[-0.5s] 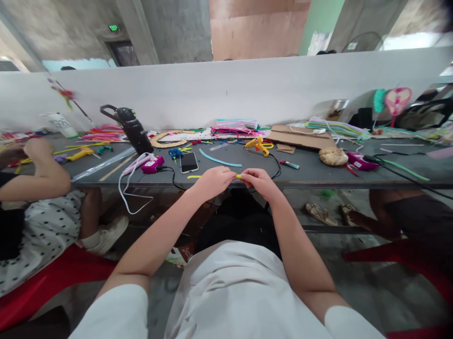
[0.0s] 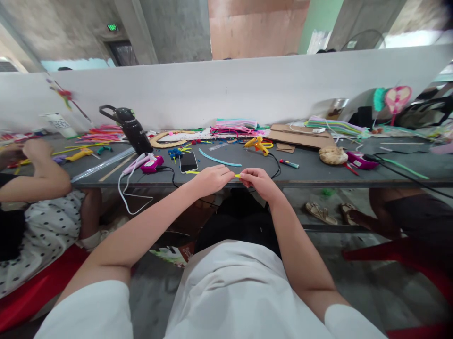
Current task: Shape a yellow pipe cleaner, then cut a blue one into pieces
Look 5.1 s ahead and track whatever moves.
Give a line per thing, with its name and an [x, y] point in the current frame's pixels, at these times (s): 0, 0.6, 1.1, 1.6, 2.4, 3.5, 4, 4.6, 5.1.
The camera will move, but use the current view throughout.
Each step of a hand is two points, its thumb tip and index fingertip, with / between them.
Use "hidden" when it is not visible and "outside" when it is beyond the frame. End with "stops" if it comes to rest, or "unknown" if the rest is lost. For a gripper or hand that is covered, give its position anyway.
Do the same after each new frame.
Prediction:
yellow pipe cleaner: [237, 176] [236, 175] [235, 175] [239, 162] [241, 168] [239, 171] [239, 173] [238, 182] [238, 181]
left hand: [232, 178]/[231, 180] [236, 176]/[231, 181] [233, 174]/[233, 178] [236, 161]/[235, 169] [241, 169]/[241, 175] [241, 174]/[240, 179] [239, 173]/[240, 177] [240, 176]/[238, 181] [237, 175]/[235, 181]
right hand: [240, 175]/[242, 182] [238, 175]/[240, 180] [239, 175]/[240, 182] [253, 159]/[248, 163] [243, 164]/[243, 170] [241, 171]/[242, 176] [240, 169]/[241, 174] [238, 174]/[240, 179] [238, 174]/[240, 180]

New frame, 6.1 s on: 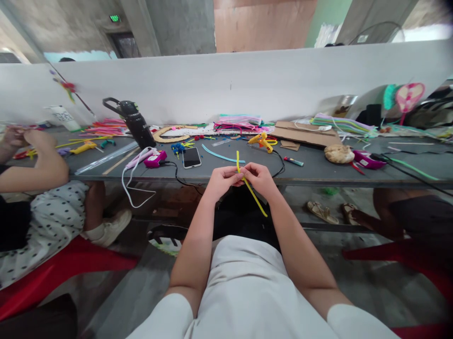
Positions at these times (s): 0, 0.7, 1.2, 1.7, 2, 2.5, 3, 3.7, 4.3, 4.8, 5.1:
yellow pipe cleaner: [243, 177] [236, 173] [236, 162] [241, 161] [240, 161] [241, 161] [239, 160] [246, 162] stops
left hand: [244, 176]/[245, 169] [235, 168]/[235, 167] [232, 166]/[229, 165] [238, 171]/[238, 166] [238, 172]/[238, 167] [241, 175]/[241, 168] [241, 172]/[240, 166] [242, 173]/[242, 168] [240, 171]/[237, 169] stops

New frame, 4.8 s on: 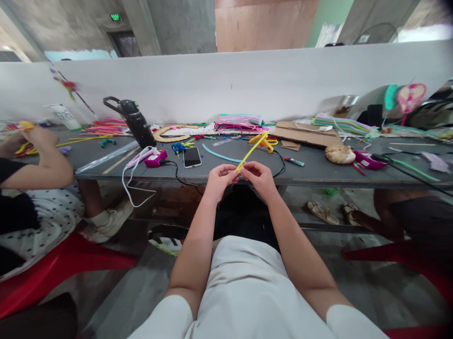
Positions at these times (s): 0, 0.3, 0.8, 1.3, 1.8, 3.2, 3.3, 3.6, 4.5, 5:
right hand: [241, 171]/[241, 168] [244, 172]/[242, 171] [245, 171]/[244, 171] [248, 167]/[246, 168] [291, 182]/[259, 194] [245, 169]/[243, 167] [245, 169]/[244, 167] [244, 170]/[244, 169] [244, 168]/[243, 167] [243, 168]/[241, 166]

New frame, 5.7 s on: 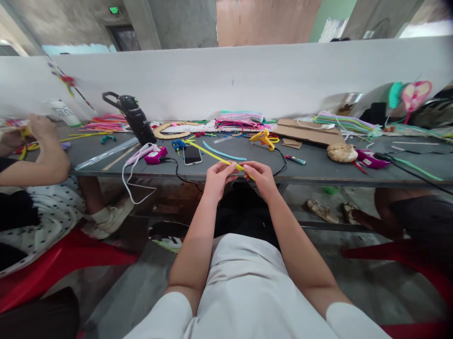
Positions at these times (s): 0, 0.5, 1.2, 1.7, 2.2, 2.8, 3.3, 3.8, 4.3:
yellow pipe cleaner: [231, 165] [231, 164] [239, 161] [250, 166] [247, 170] [244, 167] [232, 165] [237, 166] [239, 168]
left hand: [237, 164]/[235, 164] [237, 164]/[235, 165] [244, 169]/[244, 172] [246, 172]/[245, 175] [240, 166]/[238, 166] [241, 167]/[241, 168] [228, 164]/[228, 164] [238, 169]/[239, 168] [239, 170]/[240, 169]
right hand: [244, 167]/[240, 166] [242, 167]/[240, 171] [246, 166]/[242, 168] [245, 166]/[244, 169] [241, 168]/[241, 170] [246, 166]/[247, 169] [279, 154]/[257, 162] [241, 166]/[239, 170] [242, 170]/[242, 173]

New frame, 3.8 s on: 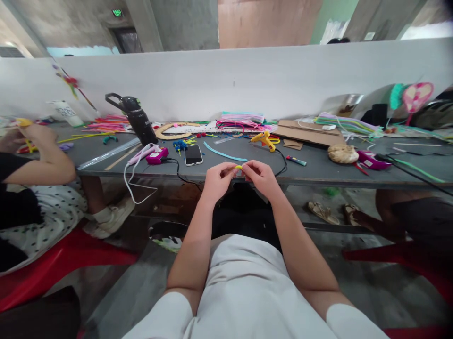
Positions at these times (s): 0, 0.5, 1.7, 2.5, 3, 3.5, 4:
yellow pipe cleaner: [239, 167] [240, 169] [239, 173] [244, 187] [240, 175] [241, 173] [239, 170]
left hand: [239, 170]/[240, 169] [240, 171]/[241, 170] [242, 173]/[240, 175] [246, 190]/[245, 192] [244, 176]/[243, 177] [239, 174]/[239, 176] [242, 171]/[241, 179]
right hand: [243, 167]/[241, 171] [243, 171]/[243, 174] [241, 178]/[240, 180] [247, 182]/[244, 183] [241, 180]/[239, 180] [242, 175]/[242, 178] [254, 163]/[248, 159]

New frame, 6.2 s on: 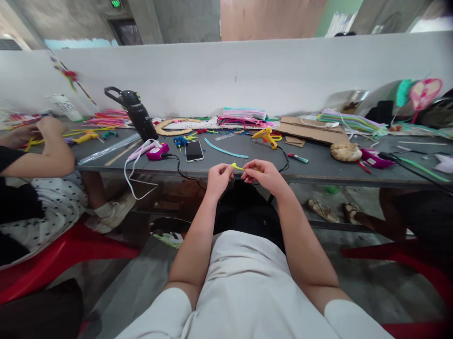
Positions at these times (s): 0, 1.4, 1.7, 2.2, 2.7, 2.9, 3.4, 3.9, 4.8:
yellow pipe cleaner: [236, 167] [239, 169] [246, 184] [238, 171] [241, 170] [241, 171] [242, 182] [239, 171] [242, 170]
left hand: [235, 166]/[236, 172] [238, 168]/[238, 174] [247, 184]/[244, 190] [237, 171]/[236, 179] [241, 170]/[240, 176] [238, 171]/[238, 179] [240, 183]/[240, 189] [238, 172]/[238, 180] [242, 171]/[241, 175]

